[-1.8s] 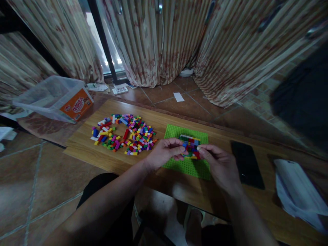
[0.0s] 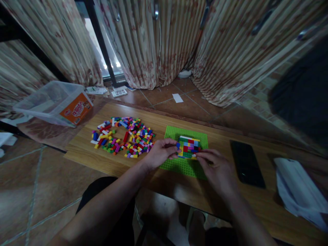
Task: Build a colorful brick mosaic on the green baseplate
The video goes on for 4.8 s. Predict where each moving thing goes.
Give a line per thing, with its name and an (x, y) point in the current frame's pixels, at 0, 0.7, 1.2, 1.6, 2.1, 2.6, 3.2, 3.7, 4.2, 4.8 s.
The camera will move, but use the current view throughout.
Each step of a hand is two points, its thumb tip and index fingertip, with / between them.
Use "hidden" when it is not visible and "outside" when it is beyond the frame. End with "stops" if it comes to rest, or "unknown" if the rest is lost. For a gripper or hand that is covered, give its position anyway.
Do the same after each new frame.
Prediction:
small blue brick: (178, 145) (190, 156) (193, 155) (193, 155) (193, 156) (193, 155) hidden hidden hidden hidden
left hand: (180, 149)/(179, 147) (191, 158)/(192, 155) (179, 148)/(180, 147) (179, 148)/(180, 148) (178, 149)/(180, 148) (178, 149)/(179, 148) (177, 149)/(178, 148) (135, 140)/(140, 138) (134, 143)/(138, 142) (134, 134)/(139, 132)
right hand: (200, 156)/(196, 156) (192, 159)/(190, 153) (194, 159)/(192, 154) (193, 159)/(192, 155) (192, 157)/(194, 152) (195, 150)/(200, 142) (192, 150)/(198, 142) (197, 150)/(201, 144) (200, 147)/(202, 143) (201, 147)/(201, 144)

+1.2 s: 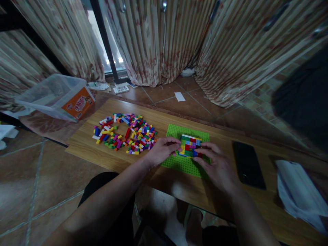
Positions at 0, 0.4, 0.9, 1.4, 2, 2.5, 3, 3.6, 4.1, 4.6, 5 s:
left hand: (181, 146)/(182, 145) (181, 146)/(182, 146) (180, 147)/(181, 146) (180, 147)/(181, 146) (179, 147)/(180, 146) (137, 136)/(142, 134) (135, 140)/(139, 139) (135, 130)/(140, 129) (105, 133)/(108, 128) (98, 141)/(100, 139) (113, 136)/(114, 137)
right hand: (196, 157)/(194, 152) (195, 158)/(194, 153) (194, 156)/(195, 150) (197, 148)/(202, 141) (194, 149)/(200, 141) (199, 149)/(203, 143) (202, 145)/(204, 142) (203, 146)/(203, 143) unknown

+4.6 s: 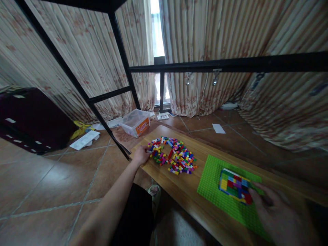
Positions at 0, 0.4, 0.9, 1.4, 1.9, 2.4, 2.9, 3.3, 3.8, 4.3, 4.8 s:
white brick: hidden hidden (195, 152) (229, 174) (195, 155) hidden hidden hidden hidden hidden hidden
small pink brick: hidden hidden hidden hidden hidden hidden hidden (192, 151) (233, 181) (249, 183) (236, 184)
left hand: (150, 153)/(151, 152) (160, 152)/(160, 153) (196, 154)/(194, 154) (226, 174)/(230, 177) (193, 155)/(196, 156) (176, 151)/(180, 151) (179, 158)/(181, 158) (193, 156)/(191, 156) (234, 180)/(231, 184) (229, 172)/(228, 177) (225, 176)/(225, 181)
right hand: (252, 190)/(252, 187) (256, 191)/(254, 186) (260, 188)/(256, 184) (255, 185)/(251, 182) (249, 186)/(245, 183) (249, 186)/(245, 184) (248, 185)/(245, 184) (250, 184)/(245, 183) (236, 186)/(231, 180) (251, 185)/(248, 184) (239, 186)/(236, 185)

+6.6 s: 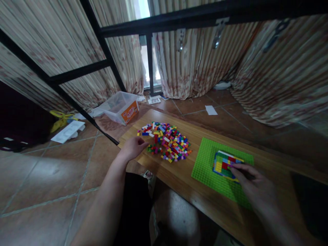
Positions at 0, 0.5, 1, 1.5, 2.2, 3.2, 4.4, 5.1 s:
small lime green brick: hidden hidden (211, 172) (228, 177) (232, 167) (232, 168) hidden hidden
left hand: (149, 143)/(145, 148) (150, 147)/(149, 148) (218, 171)/(210, 171) (234, 174)/(224, 175) (225, 162)/(219, 166) (222, 164)/(219, 166) stops
right hand: (232, 169)/(232, 167) (241, 166)/(240, 165) (215, 179)/(209, 172) (232, 182)/(225, 175) (234, 169)/(231, 169) (235, 169)/(229, 168) (236, 168)/(235, 168) (242, 166)/(239, 165)

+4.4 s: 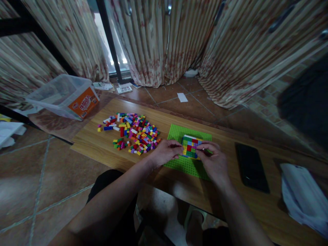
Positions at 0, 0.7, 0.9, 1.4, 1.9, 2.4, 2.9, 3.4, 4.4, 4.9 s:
small yellow-green brick: hidden hidden hidden hidden hidden hidden hidden (154, 148) (202, 160) (200, 158)
left hand: (186, 150)/(184, 152) (185, 150)/(184, 152) (185, 149)/(183, 151) (181, 146)/(180, 149) (163, 133)/(163, 135) (114, 146)/(119, 142) (116, 150)/(117, 149) (156, 152)/(155, 148) (194, 151)/(184, 157) (189, 147)/(182, 152)
right hand: (197, 149)/(197, 149) (201, 147)/(200, 146) (212, 145)/(212, 143) (207, 148)/(205, 148) (204, 149)/(203, 150) (204, 152)/(204, 153) (203, 152)/(202, 152) (205, 154)/(202, 151) (207, 164)/(202, 160) (203, 160)/(198, 158)

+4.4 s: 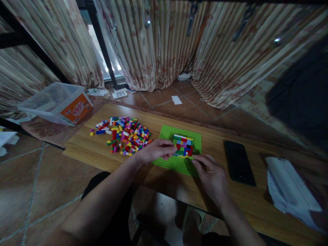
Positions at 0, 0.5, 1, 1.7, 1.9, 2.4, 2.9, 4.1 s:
left hand: (180, 149)/(173, 156) (176, 146)/(171, 151) (177, 148)/(172, 152) (176, 148)/(172, 152) (176, 148)/(172, 153) (176, 148)/(173, 151) (173, 158)/(173, 145) (171, 148)/(176, 137)
right hand: (194, 161)/(191, 158) (191, 158)/(187, 157) (190, 157)/(190, 156) (189, 153)/(191, 155) (189, 153)/(191, 154) (189, 153)/(190, 156) (194, 145)/(192, 137) (190, 149)/(190, 150)

